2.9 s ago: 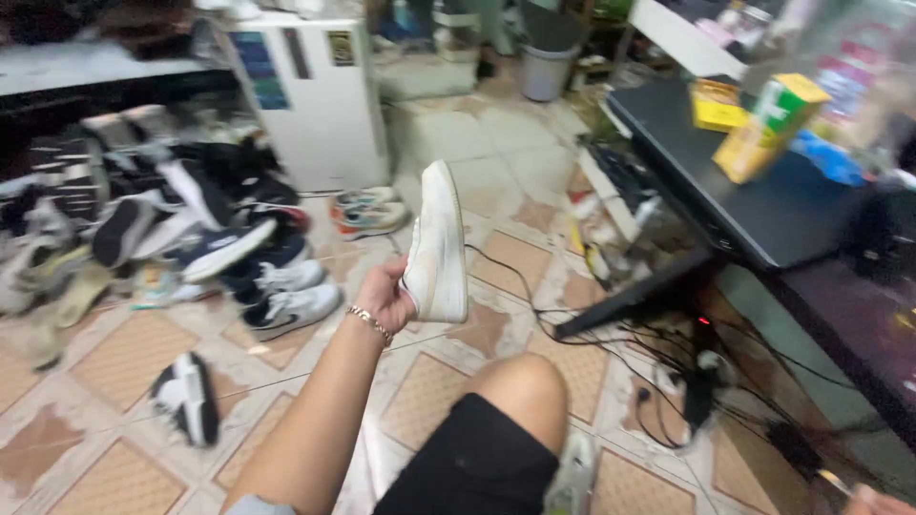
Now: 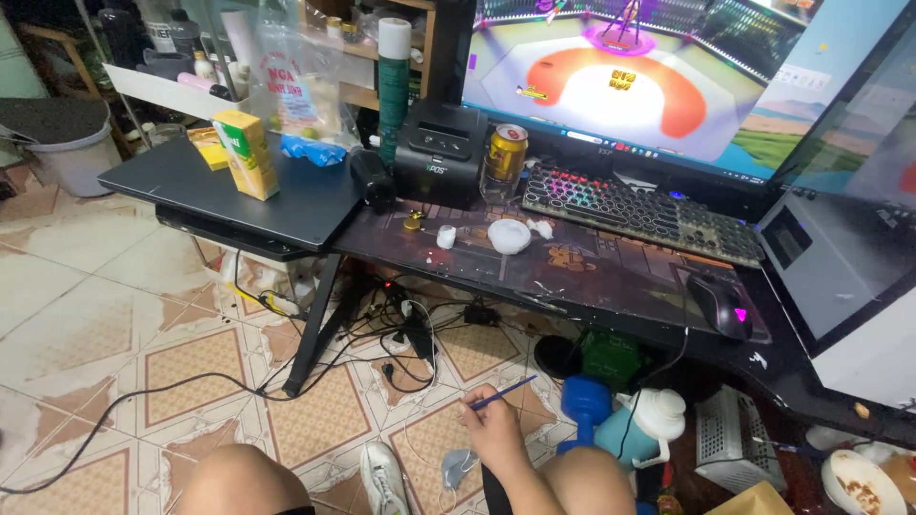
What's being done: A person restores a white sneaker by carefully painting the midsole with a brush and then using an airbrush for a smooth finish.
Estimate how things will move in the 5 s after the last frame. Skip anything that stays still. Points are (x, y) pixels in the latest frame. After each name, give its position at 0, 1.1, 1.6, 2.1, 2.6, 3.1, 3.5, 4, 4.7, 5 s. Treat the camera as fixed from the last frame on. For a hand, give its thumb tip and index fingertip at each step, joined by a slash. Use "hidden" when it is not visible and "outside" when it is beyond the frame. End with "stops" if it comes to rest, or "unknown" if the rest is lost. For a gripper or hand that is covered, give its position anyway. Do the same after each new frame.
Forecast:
white sneaker: (384, 482) (384, 482) (384, 482) (384, 482) (373, 486) (369, 484) (374, 427) (384, 450) (398, 449) (401, 440)
blue paintbrush: (498, 395) (501, 390) (512, 376) (500, 387) (500, 389) (501, 383) (502, 384) (511, 381) (505, 413) (503, 407)
right hand: (464, 411)/(464, 407) (464, 392)/(467, 388) (462, 373)/(464, 368) (456, 380)/(458, 378) (448, 381)/(449, 380) (450, 374)/(451, 372) (460, 363)/(463, 360) (469, 355)/(456, 347) (442, 396)/(437, 383) (454, 370)/(452, 372)

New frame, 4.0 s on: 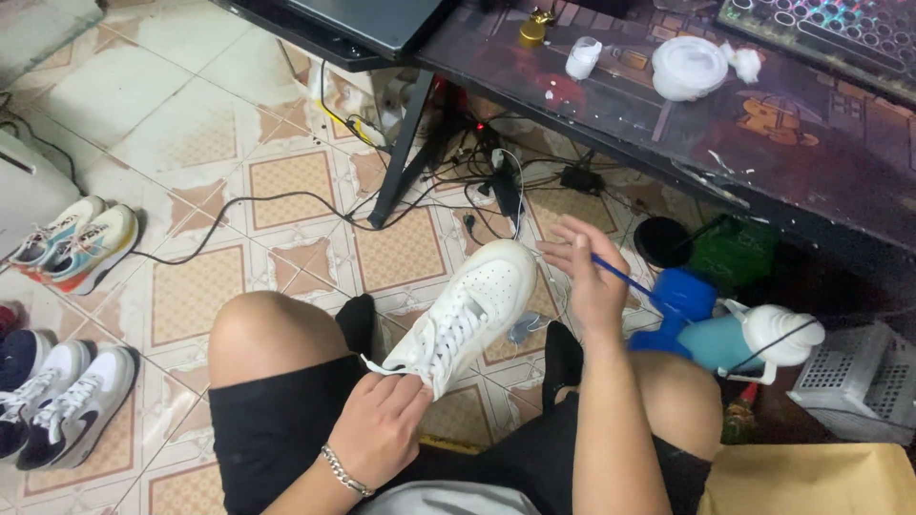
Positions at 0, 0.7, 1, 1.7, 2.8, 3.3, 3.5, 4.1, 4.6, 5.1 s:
white sneaker: (461, 318) (477, 322) (482, 316) (465, 241) (501, 261) (503, 264) (502, 264) (499, 252) (481, 238) (469, 224)
blue paintbrush: (624, 278) (604, 310) (603, 302) (783, 403) outside outside outside outside (618, 289) (572, 279)
left hand: (408, 424)/(424, 401) (422, 417)/(431, 397) (455, 368)/(430, 364) (455, 236)/(443, 256) (494, 265)/(454, 281) (495, 266)/(456, 279) (495, 266)/(461, 281) (489, 252)/(458, 273) (475, 236)/(469, 260) (463, 225)/(455, 248)
right hand: (577, 237)/(562, 222) (534, 275)/(529, 258) (554, 249)/(549, 249) (746, 347)/(727, 306) (637, 18)/(665, 8) (625, 26)/(653, 12) (623, 28)/(652, 12) (681, 3)/(728, 1) (544, 261)/(570, 279) (508, 266)/(526, 275)

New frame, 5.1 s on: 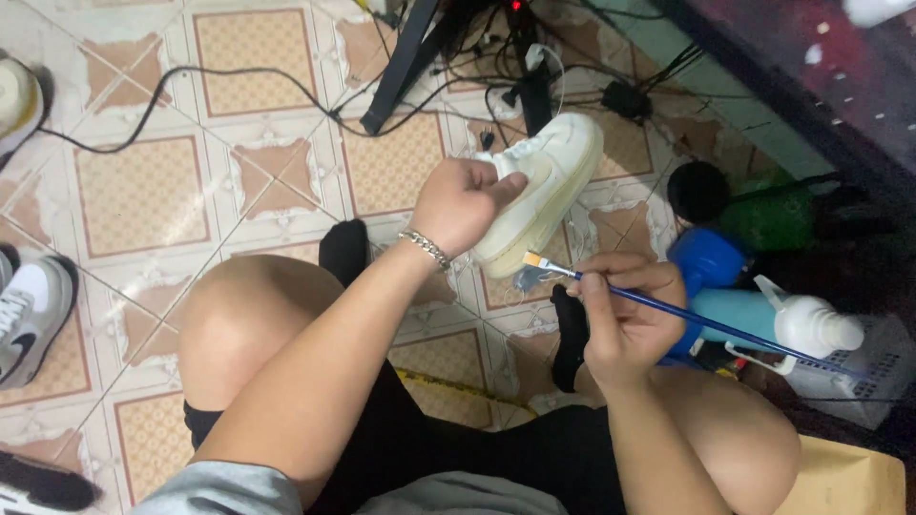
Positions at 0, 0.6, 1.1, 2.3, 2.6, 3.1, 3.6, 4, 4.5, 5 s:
blue paintbrush: (687, 315) (680, 338) (675, 352) (661, 368) (661, 372) (650, 378) (662, 369) (669, 363) (673, 359) (683, 345)
left hand: (518, 181)/(500, 210) (516, 189)/(496, 218) (520, 192)/(497, 222) (523, 194)/(497, 222) stops
right hand: (591, 272)/(615, 290) (573, 274)/(593, 296) (554, 287)/(580, 309) (546, 291)/(566, 318) (543, 289)/(563, 318) (530, 297)/(552, 327) (544, 288)/(564, 316) (553, 283)/(570, 309) (553, 285)/(570, 311) (566, 276)/(582, 299)

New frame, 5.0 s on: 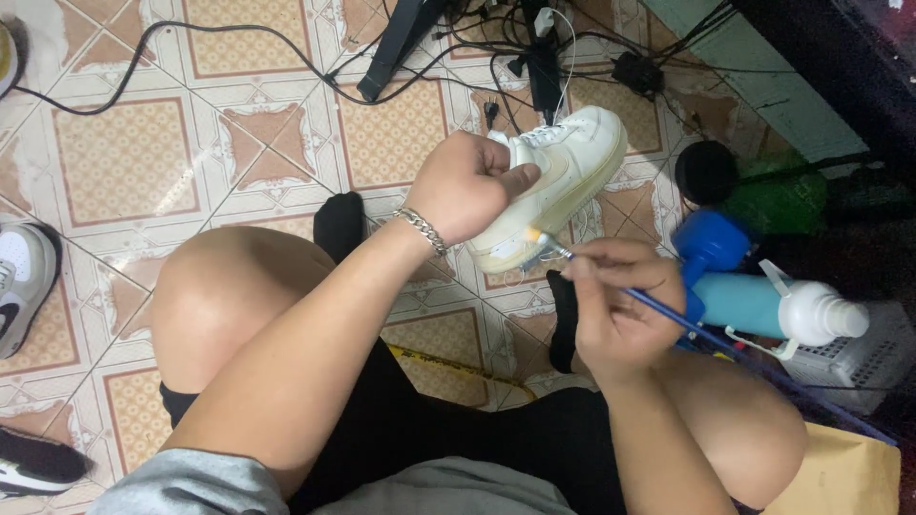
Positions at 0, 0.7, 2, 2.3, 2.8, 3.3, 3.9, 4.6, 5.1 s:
blue paintbrush: (701, 332) (714, 320) (715, 328) (716, 327) (706, 331) (706, 345) (690, 348) (693, 356) (695, 354)
right hand: (578, 256)/(594, 281) (591, 249)/(612, 272) (577, 249)/(594, 274) (584, 246)/(599, 272) (571, 259)/(595, 282) (575, 258)/(593, 285) (562, 264)/(575, 289) stops

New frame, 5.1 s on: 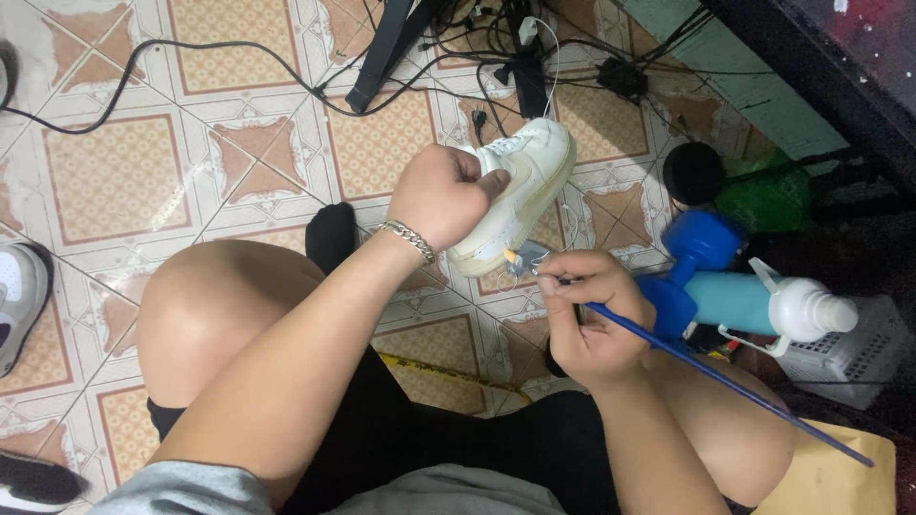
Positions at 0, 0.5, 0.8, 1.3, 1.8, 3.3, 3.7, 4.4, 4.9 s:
white sneaker: (517, 195) (517, 195) (520, 196) (521, 195) (522, 195) (537, 229) (543, 242) (547, 211) (542, 210)
blue paintbrush: (676, 352) (687, 336) (691, 323) (694, 324) (702, 327) outside outside outside (740, 261)
left hand: (500, 179)/(484, 202) (499, 180)/(483, 205) (501, 180)/(483, 205) (503, 180)/(482, 207) (504, 181)/(482, 208) (533, 205)/(494, 238) (536, 215)/(484, 243) (534, 181)/(489, 216) (526, 183)/(497, 219)
right hand: (538, 270)/(552, 295) (549, 261)/(565, 287) (555, 259)/(573, 282) (560, 257)/(577, 278) (566, 257)/(585, 281) outside outside outside (610, 235)/(631, 251)

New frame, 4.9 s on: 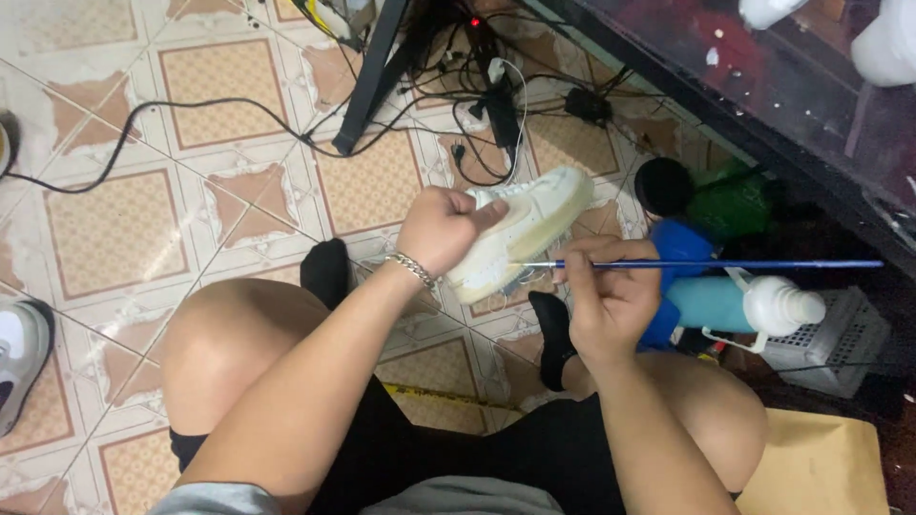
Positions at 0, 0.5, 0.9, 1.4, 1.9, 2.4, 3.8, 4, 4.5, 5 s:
blue paintbrush: (690, 263) (689, 274) (691, 285) (677, 305) (686, 306) (677, 306) (681, 325) (689, 307) (688, 319) (688, 308)
right hand: (578, 249)/(597, 263) (566, 249)/(584, 264) (563, 254)/(581, 272) (533, 268)/(549, 284) (544, 263)/(557, 281) (538, 271)/(551, 287) (524, 281)/(537, 295) (545, 260)/(552, 274) (541, 269)/(552, 287) (544, 267)/(555, 282)

